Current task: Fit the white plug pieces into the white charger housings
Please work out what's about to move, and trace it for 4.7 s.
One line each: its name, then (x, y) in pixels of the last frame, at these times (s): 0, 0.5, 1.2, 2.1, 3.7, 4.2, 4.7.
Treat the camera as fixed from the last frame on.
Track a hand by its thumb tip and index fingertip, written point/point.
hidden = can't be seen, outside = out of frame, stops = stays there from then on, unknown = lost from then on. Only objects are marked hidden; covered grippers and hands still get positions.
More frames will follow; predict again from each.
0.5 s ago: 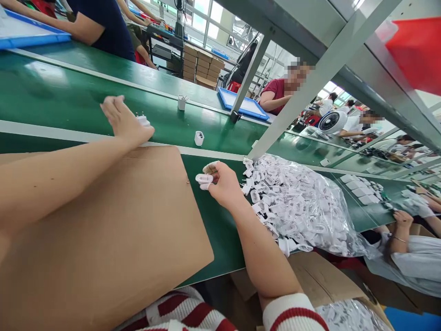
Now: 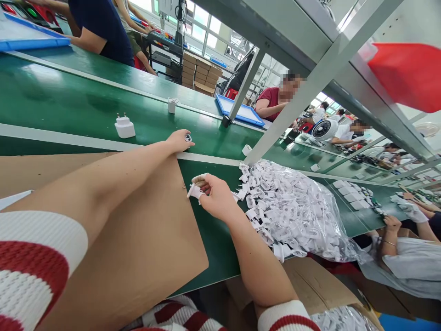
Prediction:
white charger housing: (188, 139) (156, 199) (158, 208) (173, 202) hidden hidden (116, 121)
white two-pin plug piece: (194, 191) (189, 182) (175, 198) (182, 194) hidden hidden (112, 111)
white charger housing: (247, 150) (247, 150) (247, 150) (247, 150) (247, 150) (223, 150) (174, 150)
white two-pin plug piece: hidden hidden (216, 203) (216, 203) (212, 188) (207, 180) (200, 171)
left hand: (197, 146)/(191, 133) (164, 210)/(178, 184) (158, 217)/(159, 211) (159, 217)/(158, 214) unknown
right hand: (201, 195)/(192, 182) (188, 186)/(186, 175) (164, 205)/(153, 198) (168, 205)/(160, 208) (214, 190)/(216, 184) (188, 190)/(192, 187) (194, 173)/(196, 165)

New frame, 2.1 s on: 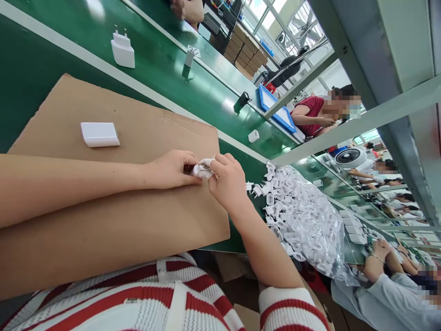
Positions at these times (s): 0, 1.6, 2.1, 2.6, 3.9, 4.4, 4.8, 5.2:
white charger housing: (200, 172) hidden hidden (157, 74) stops
white two-pin plug piece: (205, 167) hidden hidden (158, 63) stops
white charger housing: (254, 136) (254, 136) (242, 131) (231, 126) (207, 166) (204, 167) stops
white two-pin plug piece: (249, 187) (248, 172) (248, 163) (248, 153) (224, 159) (210, 163) stops
right hand: (211, 172)/(204, 172) (244, 174)/(247, 169) (225, 166)/(230, 164) (235, 152)/(238, 146) (221, 163)/(230, 148) (213, 168)/(205, 157) (214, 170)/(205, 165) (215, 170)/(208, 159)

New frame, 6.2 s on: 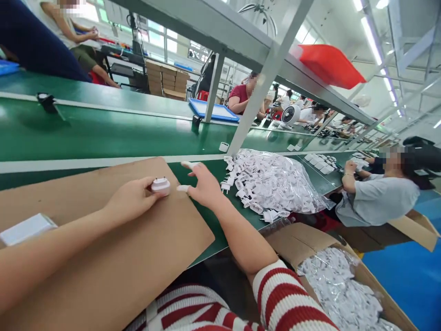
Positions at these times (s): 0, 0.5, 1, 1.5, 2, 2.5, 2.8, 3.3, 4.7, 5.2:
white charger housing: (161, 188) (136, 140) outside stops
white two-pin plug piece: (161, 182) (133, 134) outside stops
white charger housing: (28, 230) (32, 231) (36, 232) (118, 205) (114, 214) (114, 217) (116, 218) (120, 218) (68, 151) (68, 151)
white two-pin plug piece: hidden (214, 172) (189, 188) (156, 193) (136, 196) (130, 204) (132, 210) (132, 210) (61, 141) (61, 141)
white charger housing: (224, 147) (224, 147) (224, 147) (224, 147) (224, 147) (224, 147) (224, 147) (224, 147) (142, 155) (154, 173)
white two-pin plug piece: hidden hidden hidden hidden hidden hidden hidden (195, 188) (195, 184) (175, 182)
left hand: (165, 189)/(161, 187) (145, 137)/(133, 141) (63, 233)/(53, 204) (134, 210)/(130, 187) (137, 218)/(141, 205) (137, 220)/(141, 209) (137, 220)/(139, 213) (137, 220)/(139, 215) (137, 154)/(120, 137) (161, 180)/(154, 174)
right hand: (185, 188)/(184, 168) (215, 178)/(213, 170) (191, 189)/(185, 185) (152, 196)/(155, 193) (137, 199)/(139, 193) (141, 206)/(132, 197) (143, 208)/(128, 207) (145, 210)/(131, 211) (200, 182)/(196, 177) (178, 182)/(179, 177)

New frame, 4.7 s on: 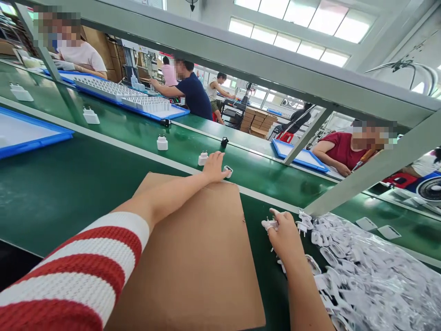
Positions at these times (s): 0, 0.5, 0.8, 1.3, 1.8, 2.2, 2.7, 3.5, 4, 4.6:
white charger housing: (227, 171) (230, 190) (228, 216) (235, 223) (233, 223) (233, 222) (231, 223) (229, 225) (233, 218) (236, 232)
white two-pin plug piece: (269, 224) (260, 218) (245, 221) (232, 217) (223, 219) (224, 220) (229, 222) (230, 221) (232, 207) (238, 216)
left hand: (227, 170)/(222, 155) (239, 202)/(234, 193) (236, 234)/(232, 216) (232, 232)/(228, 225) (232, 232)/(229, 226) (231, 233)/(227, 227) (230, 231)/(227, 227) (224, 215)/(231, 221) (231, 225)/(236, 215) (229, 241)/(236, 222)
right hand: (270, 223)/(267, 214) (255, 214)/(256, 209) (244, 219)/(243, 210) (241, 218)/(243, 212) (236, 225)/(233, 215) (239, 226)/(232, 219) (239, 227)/(234, 219) (233, 223)/(232, 216) (230, 229)/(241, 203) (235, 235)/(243, 229)

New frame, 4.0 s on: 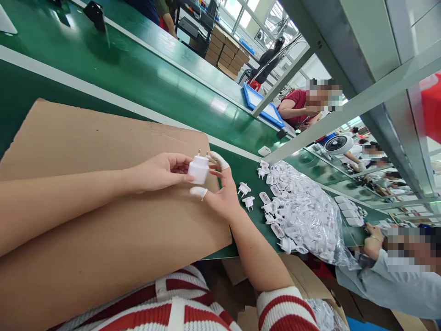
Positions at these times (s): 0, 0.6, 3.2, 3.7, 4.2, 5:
white charger housing: (198, 173) (204, 187) hidden hidden (129, 81) (129, 81)
white two-pin plug piece: (201, 161) (213, 173) hidden hidden (127, 68) (127, 68)
white charger housing: (265, 151) (265, 151) (265, 151) (237, 149) (219, 149) (196, 178)
white two-pin plug piece: (244, 188) (244, 188) (212, 159) (212, 155) (211, 152) (208, 175)
left hand: (199, 180)/(203, 170) (200, 198)/(209, 177) unknown
right hand: (197, 184)/(210, 156) (205, 190)/(217, 184) (232, 169)/(230, 159) unknown

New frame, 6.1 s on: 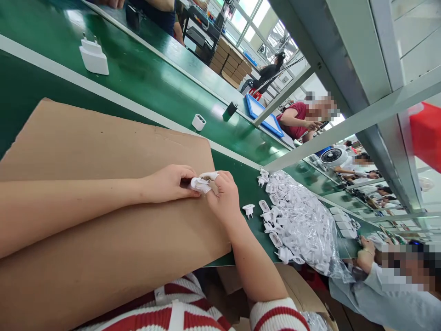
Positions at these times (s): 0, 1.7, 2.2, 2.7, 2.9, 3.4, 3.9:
white charger housing: (198, 186) (171, 108) stops
white two-pin plug piece: (203, 183) (172, 99) stops
white charger housing: (198, 121) hidden hidden (205, 180) (193, 181) stops
white two-pin plug piece: (249, 211) (234, 192) (238, 185) (218, 170) (204, 176) (197, 181) (198, 180)
right hand: (207, 185)/(199, 180) (229, 193)/(235, 182) (233, 191)/(239, 185) (216, 173)/(214, 162) (201, 177)/(200, 168) (205, 185)/(195, 186) (209, 185)/(196, 177)

